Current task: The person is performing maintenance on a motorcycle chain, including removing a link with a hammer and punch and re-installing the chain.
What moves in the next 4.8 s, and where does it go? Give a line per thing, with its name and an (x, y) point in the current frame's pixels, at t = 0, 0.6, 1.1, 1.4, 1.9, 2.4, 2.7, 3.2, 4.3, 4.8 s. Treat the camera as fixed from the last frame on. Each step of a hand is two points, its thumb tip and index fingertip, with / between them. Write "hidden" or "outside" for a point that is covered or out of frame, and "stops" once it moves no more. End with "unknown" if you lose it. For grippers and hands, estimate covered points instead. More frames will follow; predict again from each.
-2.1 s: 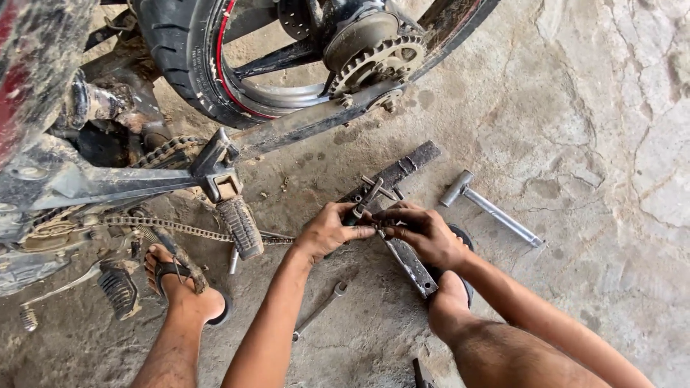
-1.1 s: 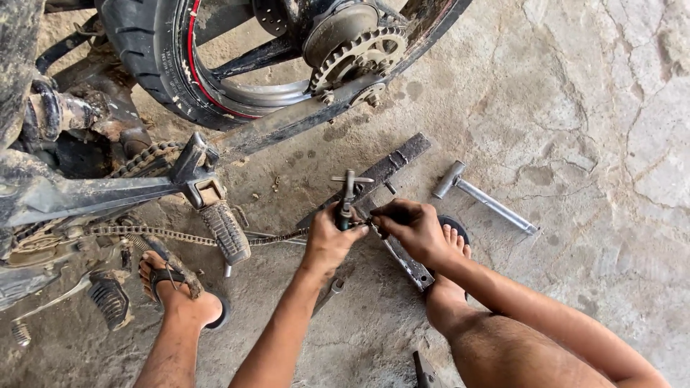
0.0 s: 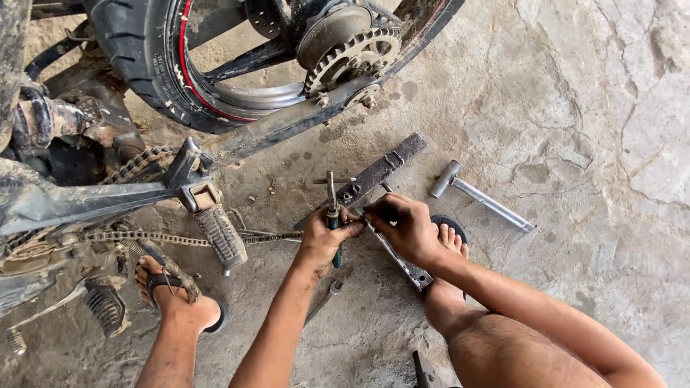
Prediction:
silver metal hammer: (480, 197) (480, 197) (480, 197) (480, 197) (480, 197) (480, 197) (480, 197) (491, 195) (388, 244) (375, 232)
green-handled pliers gripping a punch: (333, 216) (300, 173) (309, 160) (306, 159) (323, 176) (305, 194) stops
dirty motorcycle drive chain: (262, 238) (257, 244) (258, 245) (255, 244) (255, 245) (255, 242) (277, 238) (285, 232) stops
left hand: (362, 225)/(343, 222) (323, 180)/(305, 182) (327, 172)/(312, 173) (324, 171)/(306, 173) (323, 187)/(315, 174) (309, 199)/(317, 184) (307, 191)/(316, 185) stops
right hand: (366, 216)/(369, 213) (356, 205)/(358, 204) (345, 211)/(349, 205) (339, 206)/(345, 201) (347, 178)/(345, 149) (425, 207)/(425, 199) (428, 207)/(427, 199) (475, 190)/(477, 183) (385, 256)/(391, 243) (368, 248)/(379, 238)

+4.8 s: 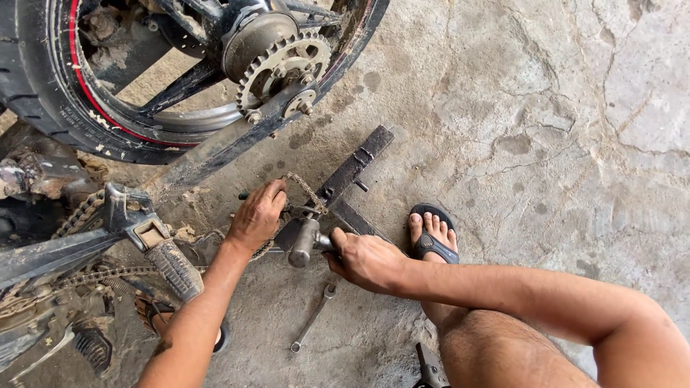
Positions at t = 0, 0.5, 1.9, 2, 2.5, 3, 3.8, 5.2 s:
silver metal hammer: (332, 247) (331, 244) (355, 241) (368, 216) (448, 171) (451, 186) stops
green-handled pliers gripping a punch: (276, 206) (278, 207) (271, 201) (269, 197) (271, 188) (262, 184) (232, 216) (212, 215)
dirty motorcycle drive chain: (260, 252) (260, 253) (253, 251) (252, 252) (219, 264) (216, 264) (247, 214) (278, 198)
left hand: (273, 205)/(281, 196) (274, 201)/(282, 196) (265, 210)/(266, 192) (268, 206)/(267, 190) (284, 196)/(277, 178) (283, 183)/(271, 186) (244, 206)/(229, 203) (242, 206)/(234, 200)
right hand: (331, 262)/(342, 249) (331, 260)/(343, 247) (351, 252)/(361, 240) (369, 232)/(376, 218) (437, 171)/(449, 169) (314, 194)/(311, 182) (362, 128)/(366, 127) (471, 79)/(482, 57)

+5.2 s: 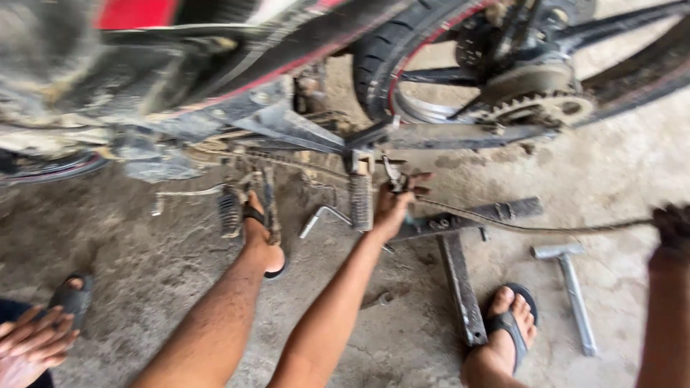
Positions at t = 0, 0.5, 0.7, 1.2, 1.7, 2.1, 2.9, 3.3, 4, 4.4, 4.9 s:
green-handled pliers gripping a punch: (396, 183) (438, 214) (392, 169) (399, 162) (409, 196) (413, 199) (420, 216) (425, 229) (427, 229) stops
dirty motorcycle drive chain: (426, 202) (379, 226) (336, 194) (332, 200) (369, 217) (370, 219) (362, 215) (368, 217) stops
left hand: (428, 192)/(419, 183) (453, 220)/(438, 210) (419, 167)/(397, 172) (414, 163)/(403, 175) (425, 190)/(413, 191) (430, 208)/(421, 203) (425, 221)/(412, 220) (422, 241)/(414, 222) (419, 242)/(424, 223) stops
right hand: (657, 217)/(680, 206) (597, 172)/(584, 179) (515, 208)/(505, 216) (447, 243)/(455, 233) (451, 238)/(451, 228) (453, 229)/(453, 225) (454, 227)/(455, 229) stops

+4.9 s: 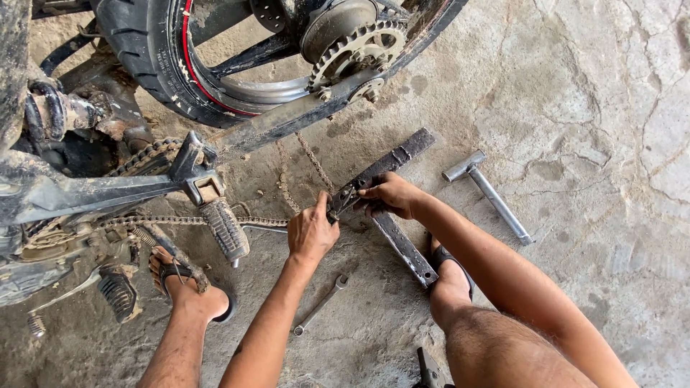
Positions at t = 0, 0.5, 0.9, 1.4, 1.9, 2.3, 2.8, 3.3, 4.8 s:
silver metal hammer: (489, 194) (487, 188) (466, 195) (375, 208) (383, 209) (387, 208) (383, 212) (366, 211) (362, 213)
right hand: (359, 191)/(360, 192) (468, 179)/(490, 176) (458, 200)/(468, 203) (385, 224)/(398, 224) (387, 224)/(401, 224) (389, 223)/(403, 226) (386, 224)/(400, 229) (377, 226)/(393, 226) (373, 225)/(390, 225)

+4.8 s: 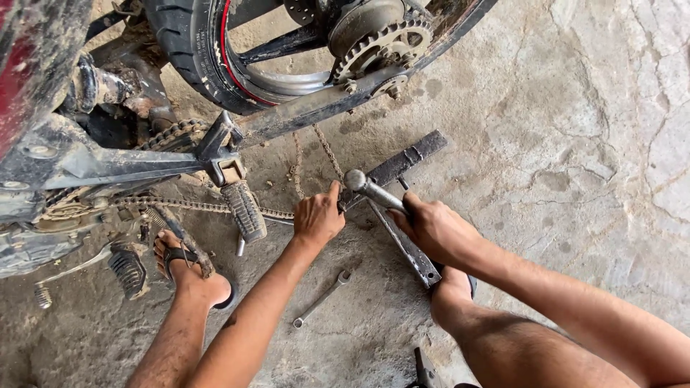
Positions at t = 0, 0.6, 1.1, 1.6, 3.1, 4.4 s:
silver metal hammer: (387, 200) (393, 204) (390, 198) (476, 190) (500, 199) (500, 199)
green-handled pliers gripping a punch: (342, 202) (342, 202) (342, 199) (344, 240) (365, 253) (365, 253)
dirty motorcycle drive chain: (276, 213) (276, 213) (276, 213) (276, 213) (285, 226) (268, 230)
left hand: (335, 211)/(334, 190) (337, 211)/(334, 192) (335, 212)/(332, 193) (337, 233)/(345, 225) (378, 192)/(378, 185) (287, 183)/(280, 180)
right hand: (392, 216)/(408, 218) (395, 218)/(409, 218) (393, 215)/(406, 218) (473, 201)/(483, 211) (392, 193)/(400, 192) (361, 200)/(361, 189)

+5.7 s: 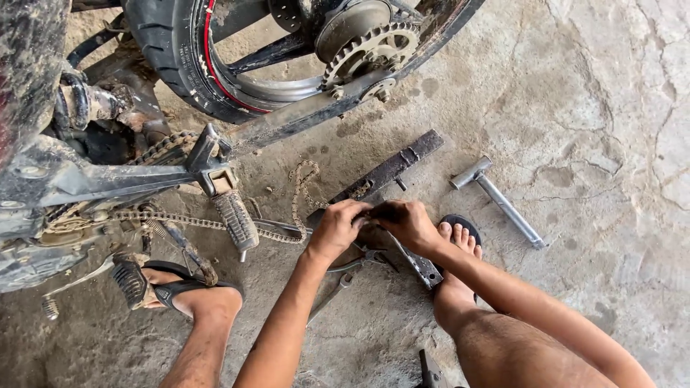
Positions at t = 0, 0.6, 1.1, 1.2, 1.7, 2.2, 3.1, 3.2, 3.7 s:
silver metal hammer: (499, 198) (499, 198) (499, 198) (498, 200) (486, 194) (382, 212) (375, 208) stops
left hand: (365, 218)/(372, 209) (359, 204)/(351, 202) (361, 207)/(352, 206) (362, 207)/(352, 206) (364, 204)/(353, 196) (356, 205)/(351, 197) (361, 209)/(346, 200) (356, 211)/(341, 195) (339, 207)/(340, 202)
right hand: (377, 223)/(375, 216) (421, 198)/(419, 193) (460, 188)/(459, 183) (470, 184)/(470, 180) (478, 199)/(487, 195) (382, 224)/(391, 215) (372, 222)/(383, 214) stops

